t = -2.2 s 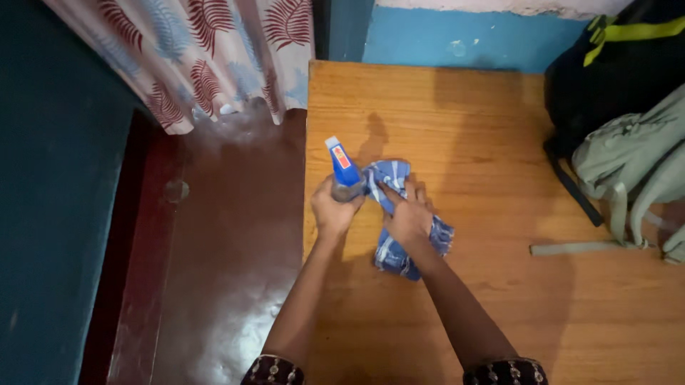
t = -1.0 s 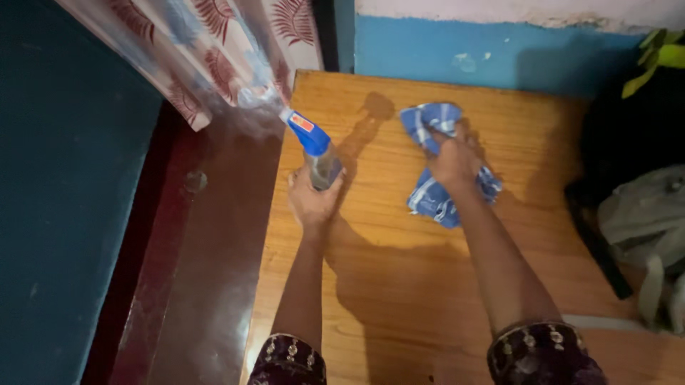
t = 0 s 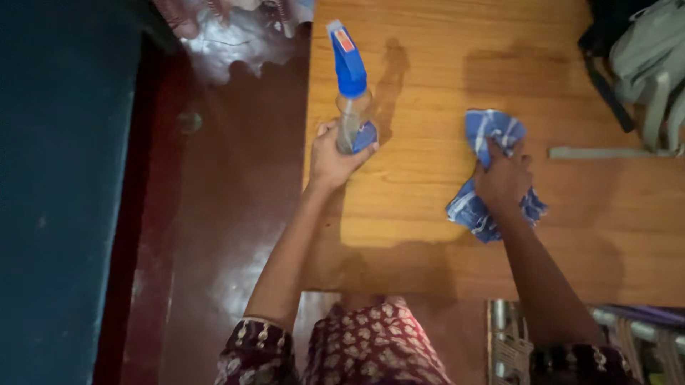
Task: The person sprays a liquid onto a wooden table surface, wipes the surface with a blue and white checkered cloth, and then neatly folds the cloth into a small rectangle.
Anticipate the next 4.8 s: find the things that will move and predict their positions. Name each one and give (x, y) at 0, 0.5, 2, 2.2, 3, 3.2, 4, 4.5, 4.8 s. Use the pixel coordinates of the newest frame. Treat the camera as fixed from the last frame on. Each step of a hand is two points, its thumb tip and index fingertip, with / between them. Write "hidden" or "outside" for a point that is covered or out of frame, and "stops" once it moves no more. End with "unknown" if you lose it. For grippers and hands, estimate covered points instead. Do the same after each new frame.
clear spray bottle with blue nozzle: (353, 99) (344, 106) (345, 119) (346, 98) (349, 46) (345, 41) (356, 44) (355, 41) (356, 49)
blue and white checkered cloth: (496, 180) (388, 211) (500, 225) (493, 208) (479, 32) (473, 29) (439, 225) (435, 141) (431, 64)
left hand: (374, 147)/(357, 127) (362, 166)/(342, 133) (362, 152)/(345, 134) (366, 126)/(346, 110) (371, 77)/(356, 60) (369, 74)/(356, 60) (371, 90)/(349, 75) (377, 85)/(355, 68) (375, 83)/(357, 68)
right hand: (477, 165)/(487, 140) (361, 203)/(350, 175) (482, 209)/(497, 184) (474, 195)/(486, 166) (462, 21)/outside (455, 21)/outside (418, 245)/(401, 215) (413, 156)/(399, 131) (412, 71)/(398, 50)

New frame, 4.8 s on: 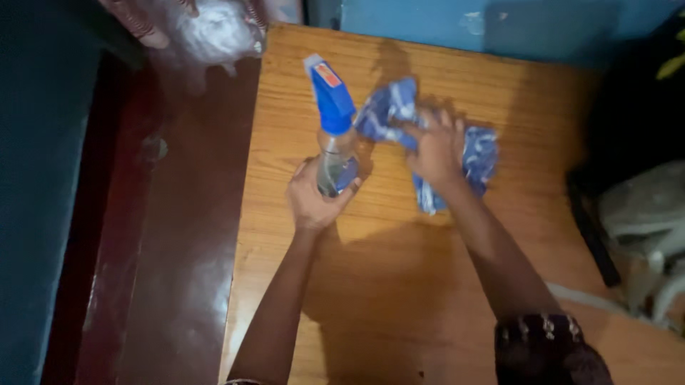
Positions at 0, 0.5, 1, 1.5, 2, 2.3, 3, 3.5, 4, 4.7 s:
clear spray bottle with blue nozzle: (337, 137) (319, 132) (297, 125) (295, 150) (300, 133) (297, 64) (285, 5) (286, 165) (242, 200) (301, 175)
blue and white checkered cloth: (431, 143) (422, 119) (420, 202) (390, 312) (360, 207) (349, 152) (339, 110) (348, 219) (397, 254) (439, 290)
left hand: (358, 181)/(338, 159) (352, 179)/(330, 160) (338, 177)/(323, 166) (332, 211)/(325, 193) (344, 176)/(332, 162) (338, 113)/(318, 94) (327, 67)/(310, 54) (329, 205)/(313, 193) (291, 247)/(277, 223) (324, 200)/(296, 175)
right hand: (408, 148)/(393, 123) (394, 126)/(385, 94) (375, 214)/(376, 193) (330, 327)/(353, 289) (306, 207)/(317, 178) (295, 144)/(305, 114) (291, 102)/(300, 83) (296, 224)/(295, 198) (354, 240)/(366, 211) (412, 257)/(420, 228)

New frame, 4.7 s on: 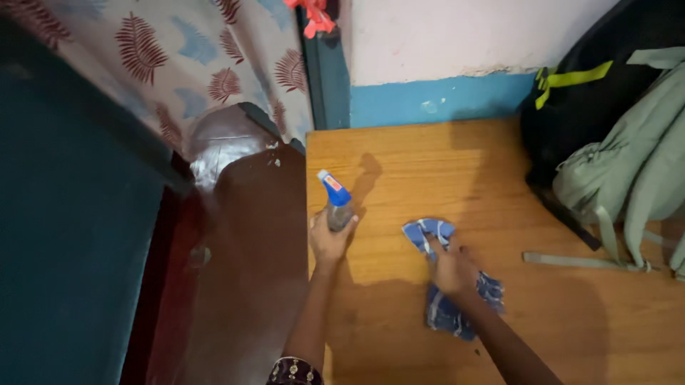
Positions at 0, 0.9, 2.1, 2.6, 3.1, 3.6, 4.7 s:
clear spray bottle with blue nozzle: (339, 205) (339, 179) (341, 178) (340, 181) (343, 184) (344, 192) (339, 205)
blue and white checkered cloth: (454, 278) (359, 177) (462, 211) (460, 247) (485, 271) (440, 295) (427, 374)
left hand: (357, 219)/(335, 207) (355, 209)/(332, 199) (349, 204)/(331, 202) (346, 203)/(320, 196) (349, 205)/(325, 199) (350, 210)/(327, 208) (423, 349)/(406, 310)
right hand: (427, 256)/(428, 234) (329, 172)/(324, 153) (445, 190)/(458, 167) (440, 231)/(434, 209) (461, 250)/(473, 222) (415, 276)/(410, 249) (458, 329)/(424, 316)

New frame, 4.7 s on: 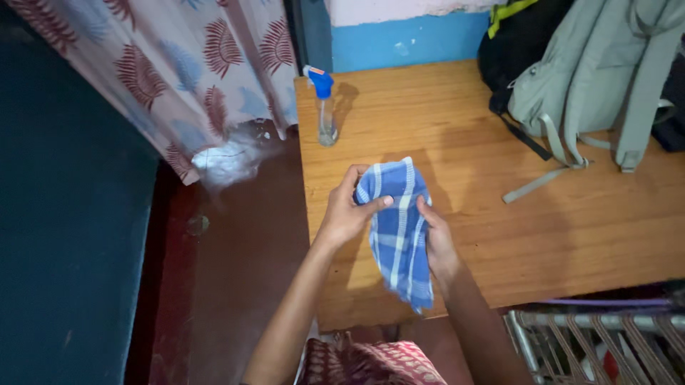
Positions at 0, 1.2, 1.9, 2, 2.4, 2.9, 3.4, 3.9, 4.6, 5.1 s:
blue and white checkered cloth: (398, 230) (387, 211) (420, 162) (428, 154) (396, 190) (396, 202) (410, 196) (422, 167) (380, 236) (382, 230)
left hand: (393, 197)/(380, 174) (344, 168)/(380, 171) (360, 177)/(352, 150) (370, 163)/(350, 139) (345, 182)/(358, 189) (358, 212)/(335, 196) (370, 184)/(365, 173) (376, 141)/(367, 147) (370, 244)/(367, 215) (376, 230)/(371, 209)
right hand: (422, 195)/(396, 195) (408, 186)/(409, 171) (455, 142)/(453, 130) (460, 128)/(456, 112) (392, 237)/(376, 217) (430, 215)/(447, 205) (447, 197)/(454, 183) (470, 169)/(472, 158) (372, 246)/(369, 228) (378, 233)/(378, 218)

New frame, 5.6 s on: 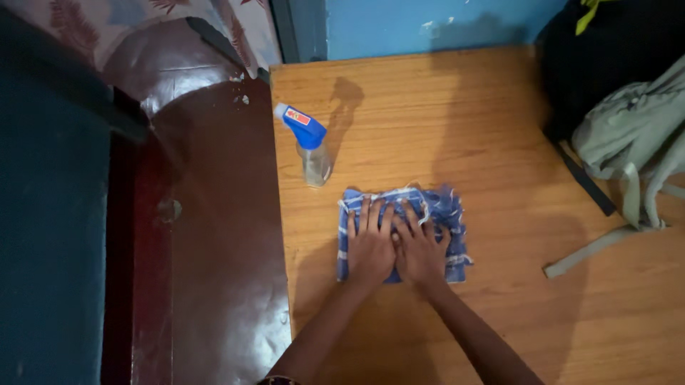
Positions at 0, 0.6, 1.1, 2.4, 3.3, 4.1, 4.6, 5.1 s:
blue and white checkered cloth: (401, 235) (408, 155) (404, 116) (402, 324) (404, 221) (387, 128) (410, 168) (436, 288)
left hand: (395, 234)/(389, 205) (400, 147)/(395, 123) (392, 110)/(379, 93) (384, 307)/(375, 304) (386, 201)/(378, 205) (366, 106)/(357, 108) (391, 149)/(380, 152) (418, 270)/(405, 269)
right hand: (396, 237)/(396, 215) (403, 154)/(404, 132) (397, 114)/(402, 98) (390, 319)/(397, 318) (393, 210)/(401, 213) (377, 110)/(383, 113) (400, 155)/(407, 156) (427, 277)/(433, 276)

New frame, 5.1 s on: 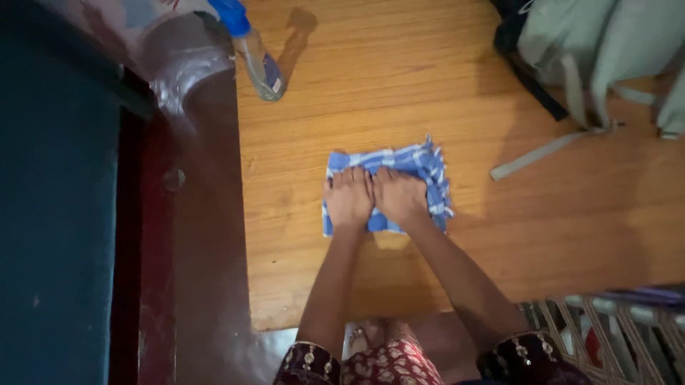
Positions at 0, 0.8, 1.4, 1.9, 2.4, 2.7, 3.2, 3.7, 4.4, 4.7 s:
blue and white checkered cloth: (385, 190) (391, 189) (376, 101) (360, 63) (363, 67) (370, 113) (368, 235) (344, 255) (346, 202) (344, 189)
left hand: (368, 174)/(359, 177) (374, 172)/(367, 174) (361, 87)/(352, 90) (342, 47)/(336, 53) (344, 46)/(336, 51) (351, 95)/(344, 100) (347, 219)/(339, 219) (324, 239)/(318, 241) (331, 184)/(322, 185) (328, 172)/(320, 173)
right hand: (375, 179)/(382, 180) (380, 178)/(388, 182) (366, 89)/(373, 93) (350, 50)/(357, 53) (352, 54)/(361, 58) (359, 102)/(367, 106) (355, 222)/(364, 226) (332, 248)/(340, 248) (335, 188)/(344, 192) (333, 176)/(341, 180)

